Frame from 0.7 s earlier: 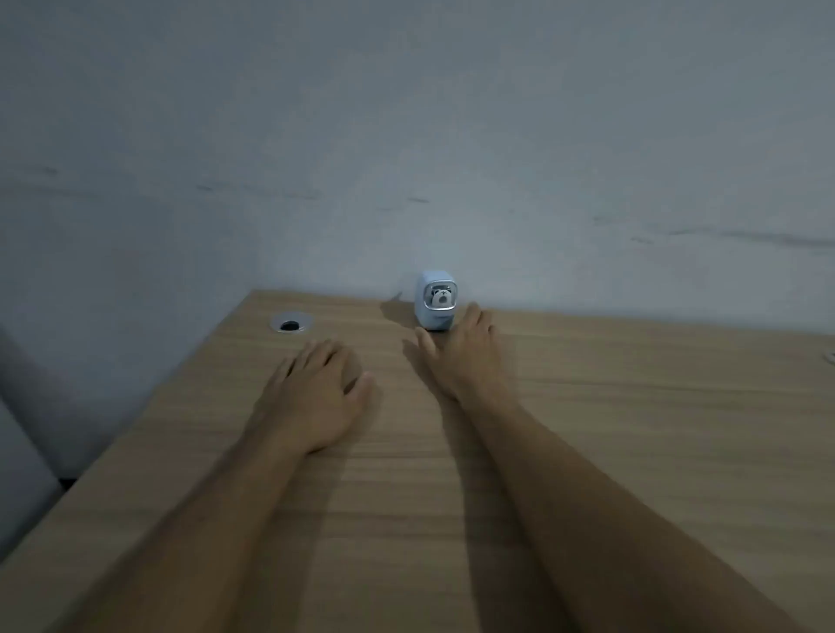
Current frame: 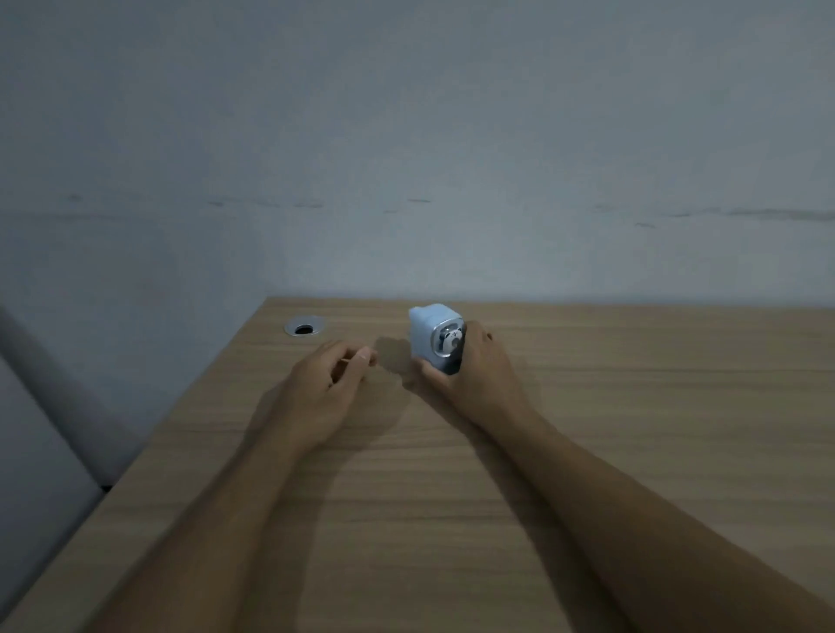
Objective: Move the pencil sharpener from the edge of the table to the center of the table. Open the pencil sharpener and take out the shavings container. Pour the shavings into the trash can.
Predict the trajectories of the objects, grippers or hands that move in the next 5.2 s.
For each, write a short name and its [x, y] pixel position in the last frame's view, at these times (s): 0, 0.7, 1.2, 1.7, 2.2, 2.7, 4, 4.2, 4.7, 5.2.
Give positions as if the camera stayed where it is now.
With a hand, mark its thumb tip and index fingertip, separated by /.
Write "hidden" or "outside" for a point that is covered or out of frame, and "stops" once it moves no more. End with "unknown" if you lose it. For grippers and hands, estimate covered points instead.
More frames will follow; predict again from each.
light blue pencil sharpener: [437, 337] [435, 453] [453, 452] [472, 447] [477, 426] stops
translucent blue shavings container: hidden hidden [412, 503] [362, 544] [57, 597] outside outside outside outside outside
left hand: [365, 348]/[377, 360] [407, 520]/[422, 472] [406, 532]/[409, 470] [340, 588]/[333, 496] outside/[12, 563] outside outside outside outside outside
right hand: [419, 364]/[453, 348] [445, 528]/[443, 438] [472, 530]/[454, 439] [497, 492]/[484, 415] outside/[158, 458] outside outside outside outside outside

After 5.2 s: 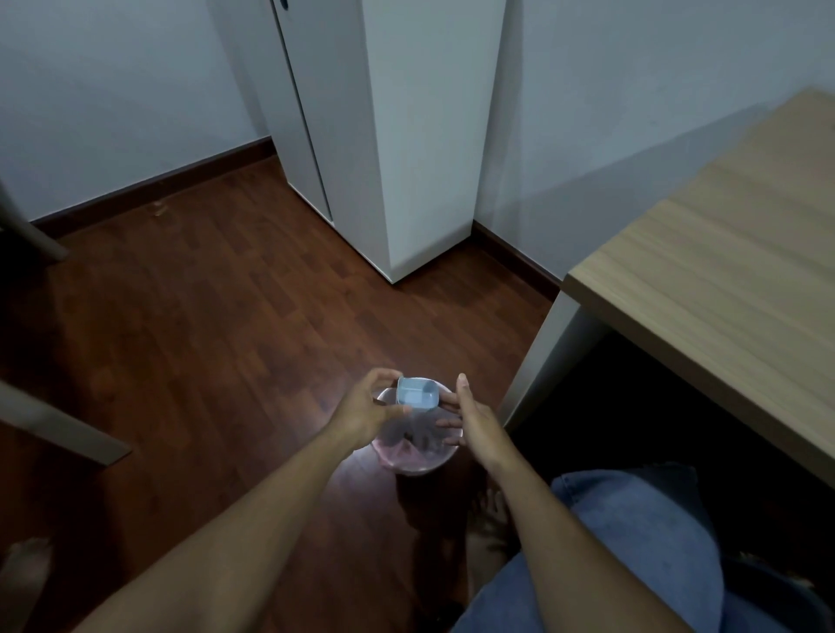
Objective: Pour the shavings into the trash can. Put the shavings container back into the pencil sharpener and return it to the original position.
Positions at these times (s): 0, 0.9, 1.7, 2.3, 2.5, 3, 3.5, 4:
translucent blue shavings container: [416, 393] [421, 184] outside outside outside outside hidden hidden
left hand: [408, 418]/[401, 386] [406, 206]/[396, 157] outside outside outside outside outside outside
right hand: [461, 376]/[429, 394] [430, 211]/[430, 168] outside outside outside outside outside outside

